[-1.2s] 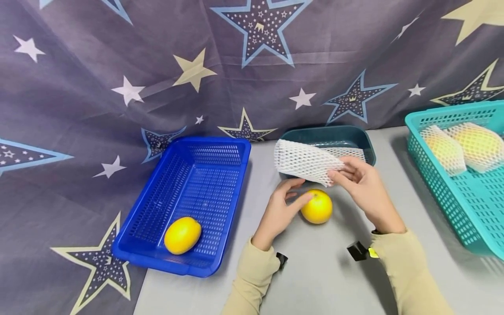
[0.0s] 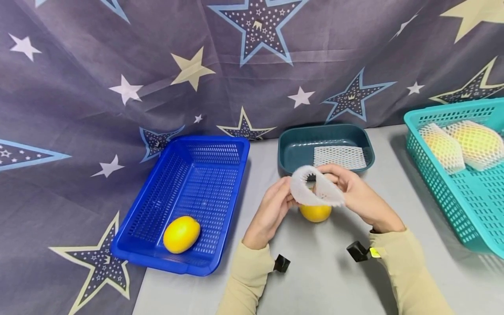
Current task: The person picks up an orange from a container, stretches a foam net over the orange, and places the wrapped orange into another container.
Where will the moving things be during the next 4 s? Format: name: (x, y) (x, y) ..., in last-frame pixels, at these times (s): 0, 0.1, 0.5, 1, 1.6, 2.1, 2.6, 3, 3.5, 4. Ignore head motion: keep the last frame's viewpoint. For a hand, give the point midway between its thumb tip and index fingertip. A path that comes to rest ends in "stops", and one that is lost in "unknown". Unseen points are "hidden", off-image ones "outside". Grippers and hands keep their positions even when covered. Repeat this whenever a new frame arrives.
white foam net: (317, 187) (322, 200) (315, 204) (334, 206) (320, 188) (320, 195) (319, 201) (317, 205) (317, 203) (316, 201)
left hand: (291, 180) (291, 182) (289, 180) (300, 192) (288, 185) (292, 192) (291, 195) (289, 199) (289, 196) (301, 199)
right hand: (308, 182) (308, 183) (317, 184) (321, 182) (321, 190) (325, 196) (324, 201) (326, 202) (326, 202) (317, 198)

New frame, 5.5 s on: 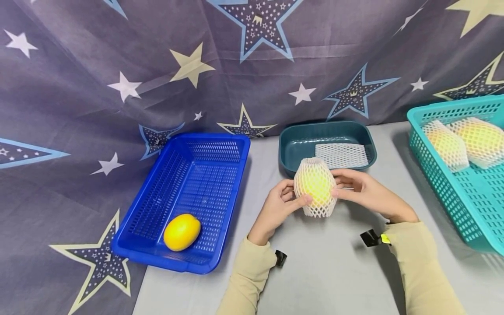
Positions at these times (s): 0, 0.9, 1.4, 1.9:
orange: (315, 186) (321, 186) (345, 177) (387, 176)
white foam net: (315, 187) (321, 187) (343, 178) (385, 177)
left hand: (300, 190) (304, 187) (325, 179) (361, 178)
right hand: (320, 182) (318, 180) (338, 172) (377, 166)

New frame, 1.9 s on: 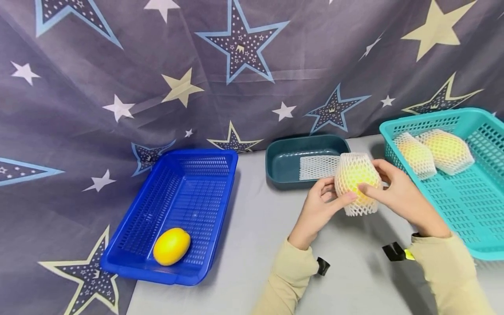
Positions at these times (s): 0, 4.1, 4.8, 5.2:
orange: (358, 182) (492, 193) (483, 191) (475, 190)
white foam net: (358, 184) (492, 194) (482, 191) (473, 189)
left hand: (338, 185) (430, 215) (404, 208) (364, 199)
right hand: (351, 174) (468, 159) (418, 165) (379, 175)

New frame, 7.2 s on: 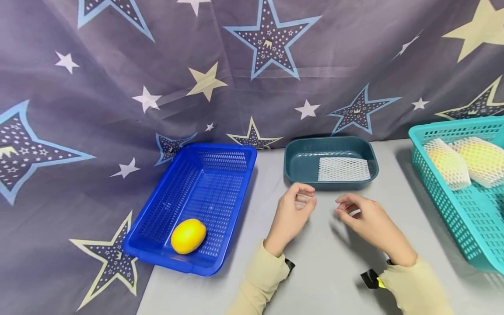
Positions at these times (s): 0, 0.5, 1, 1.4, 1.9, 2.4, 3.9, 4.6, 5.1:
orange: (188, 236) (188, 236) (188, 236) (188, 236) (188, 236) (190, 233) (196, 231) (205, 209) (230, 203)
left hand: (307, 194) (288, 171) (238, 174) (204, 195) (191, 220) (184, 232) (196, 229) (205, 206) (226, 200)
right hand: (327, 206) (286, 202) (255, 200) (244, 201) (233, 205) (232, 207) (232, 208) (235, 207) (238, 196)

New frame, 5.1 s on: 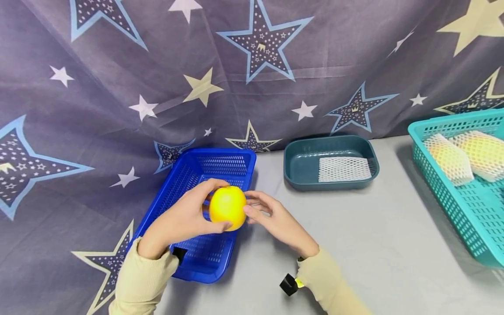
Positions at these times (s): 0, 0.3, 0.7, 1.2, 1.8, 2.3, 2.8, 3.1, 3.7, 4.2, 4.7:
orange: (228, 208) (242, 207) (255, 202) (272, 193) (300, 197) (316, 202) (322, 209) stops
left hand: (225, 205) (238, 205) (251, 200) (267, 193) (294, 195) (310, 201) (316, 208) stops
right hand: (237, 200) (241, 199) (253, 194) (268, 188) (296, 191) (312, 199) (318, 205) (319, 207) (323, 204) (331, 169) (328, 164)

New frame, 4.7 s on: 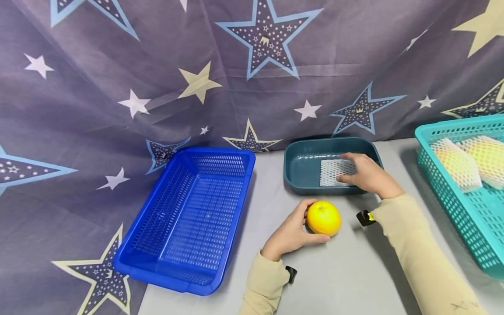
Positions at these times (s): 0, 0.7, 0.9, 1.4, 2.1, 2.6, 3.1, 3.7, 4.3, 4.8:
white foam net: (341, 172) (336, 173) (334, 176) (337, 169) (333, 183) (322, 194) (311, 190) (320, 201) (313, 205) (323, 203)
left hand: (317, 217) (317, 217) (318, 217) (318, 217) (312, 200) (312, 198) (308, 195) (313, 199) (299, 191) (297, 194)
right hand: (331, 167) (331, 169) (332, 174) (338, 166) (335, 179) (321, 191) (327, 187) (323, 189) (318, 195) (327, 195)

